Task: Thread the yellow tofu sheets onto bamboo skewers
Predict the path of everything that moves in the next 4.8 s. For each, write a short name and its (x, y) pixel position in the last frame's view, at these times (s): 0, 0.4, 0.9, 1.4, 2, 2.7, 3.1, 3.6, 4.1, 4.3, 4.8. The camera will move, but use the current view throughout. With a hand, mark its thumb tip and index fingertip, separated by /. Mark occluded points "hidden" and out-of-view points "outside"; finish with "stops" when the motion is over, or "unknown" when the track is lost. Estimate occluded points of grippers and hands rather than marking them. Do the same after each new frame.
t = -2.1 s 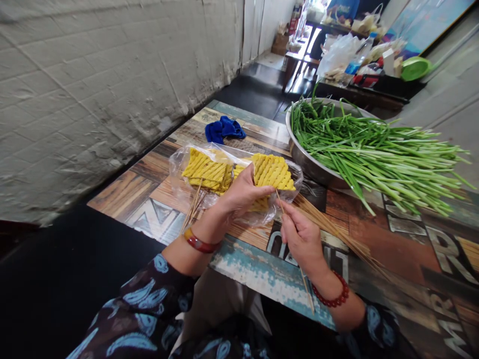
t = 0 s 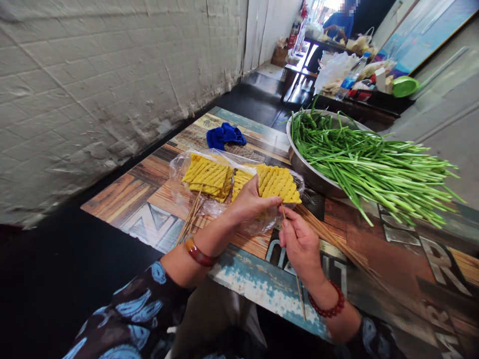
left hand: (287, 201)/(280, 180) (287, 197)/(281, 180) (286, 196)/(283, 184) (286, 198)/(284, 186) (286, 197)/(284, 185) (288, 199)/(286, 185) (290, 201)/(288, 189) (284, 190)/(282, 183) (285, 190)/(282, 183) (285, 191)/(283, 183) (281, 187)/(280, 182)
right hand: (284, 221)/(276, 210) (284, 220)/(278, 210) (283, 220)/(276, 214) (284, 218)/(278, 216) (284, 219)/(276, 212) (284, 216)/(280, 217) (285, 214)/(280, 218) (283, 216)/(277, 217) (284, 217)/(278, 220) (284, 216)/(278, 220) (283, 218)/(275, 214)

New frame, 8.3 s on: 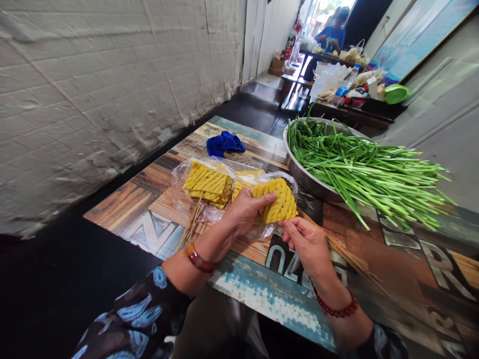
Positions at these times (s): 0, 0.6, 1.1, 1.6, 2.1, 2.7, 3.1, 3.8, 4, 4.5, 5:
left hand: (282, 197)/(281, 191) (275, 186)/(279, 192) (273, 185)/(278, 190) (273, 184)/(276, 189) (273, 184)/(276, 190) (275, 185)/(279, 192) (280, 193)/(280, 193) (273, 188)/(272, 183) (273, 186)/(272, 185) (277, 190)/(277, 189) (277, 190)/(275, 187)

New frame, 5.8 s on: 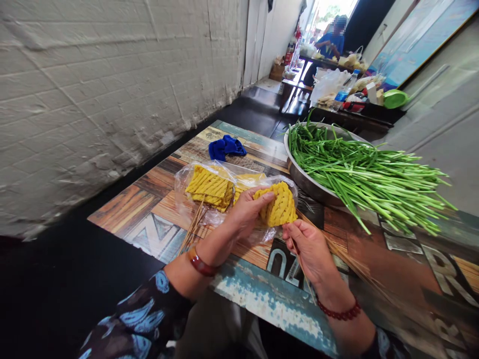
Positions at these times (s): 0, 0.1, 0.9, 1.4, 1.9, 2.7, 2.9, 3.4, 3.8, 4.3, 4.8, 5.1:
yellow scored tofu sheet: (278, 204) (276, 201) (276, 195) (281, 192) (347, 190) (281, 192) (280, 191) (291, 185) (295, 186) (298, 185) (283, 192) (282, 193)
bamboo skewer: (295, 244) (293, 242) (296, 237) (301, 237) (334, 234) (296, 229) (295, 227) (297, 215) (304, 219) (306, 218) (300, 220) (298, 222)
left hand: (278, 193)/(279, 193) (270, 184)/(275, 188) (253, 172)/(273, 183) (250, 171)/(266, 184) (254, 170)/(274, 183) (276, 197)/(284, 192) (276, 194)/(282, 185) (300, 249)/(314, 219) (273, 198)/(281, 198) (273, 190)/(282, 183) (266, 184)/(284, 183) (275, 188)/(281, 188)
right hand: (284, 223)/(285, 231) (285, 224)/(282, 229) (288, 226)/(285, 226) (298, 227)/(294, 226) (332, 234)/(333, 249) (292, 225)/(292, 230) (294, 222)/(292, 226) (300, 220)/(297, 229) (302, 218)/(299, 222) (303, 217)/(296, 216) (297, 221)/(291, 222) (293, 222)/(288, 220)

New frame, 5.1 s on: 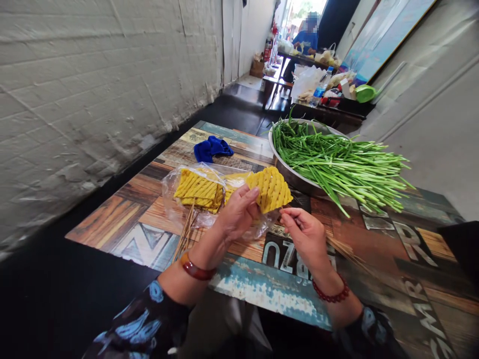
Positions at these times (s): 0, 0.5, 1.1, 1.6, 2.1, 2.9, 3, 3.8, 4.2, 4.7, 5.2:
yellow scored tofu sheet: (270, 189) (257, 188) (259, 191) (263, 191) (240, 205) (196, 191) (201, 191) (203, 193) (200, 193) (200, 189) (198, 184)
bamboo skewer: (287, 215) (274, 218) (276, 220) (286, 227) (275, 258) (213, 229) (215, 226) (205, 233) (205, 232) (200, 222) (194, 218)
clear plastic bag: (219, 199) (219, 199) (219, 199) (219, 199) (219, 199) (229, 206) (229, 205) (227, 207) (228, 205) (225, 207) (222, 208)
left hand: (262, 186)/(268, 185) (254, 181)/(255, 179) (256, 184)/(258, 181) (252, 184)/(260, 185) (191, 189)/(185, 165) (185, 161)/(186, 167) (184, 162)/(186, 167) (180, 178)/(181, 165) (178, 163)/(185, 166) (181, 187)/(183, 171) (176, 192)/(185, 187)
right hand: (282, 215)/(278, 215) (275, 224)/(270, 223) (274, 224)/(270, 224) (280, 228)/(277, 225) (258, 267)/(256, 252) (180, 229)/(194, 228) (185, 225)/(198, 224) (181, 226)/(192, 227) (180, 227)/(192, 227) (177, 215)/(190, 216) (169, 209)/(183, 213)

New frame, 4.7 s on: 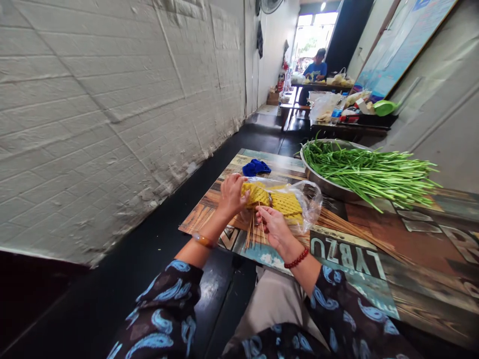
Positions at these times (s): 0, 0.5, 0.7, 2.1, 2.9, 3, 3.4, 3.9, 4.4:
bamboo skewer: (261, 216) (257, 213) (254, 216) hidden (248, 214) stops
clear plastic bag: (279, 204) (277, 205) (275, 195) stops
left hand: (246, 192)/(247, 181) (245, 195)/(248, 192) (243, 199)/(247, 198) (255, 214)/(250, 200) (337, 217)/(337, 213) (342, 211)/(344, 208) (320, 198)/(323, 194) (328, 205)/(326, 209) (328, 206)/(325, 210)
right hand: (254, 206)/(258, 210) (250, 203)/(254, 207) (249, 208)/(254, 213) (348, 230)/(340, 226) (338, 212)/(335, 215) (340, 212)/(337, 215) (350, 214)/(348, 217) (340, 213)/(335, 213) (340, 211)/(333, 213)

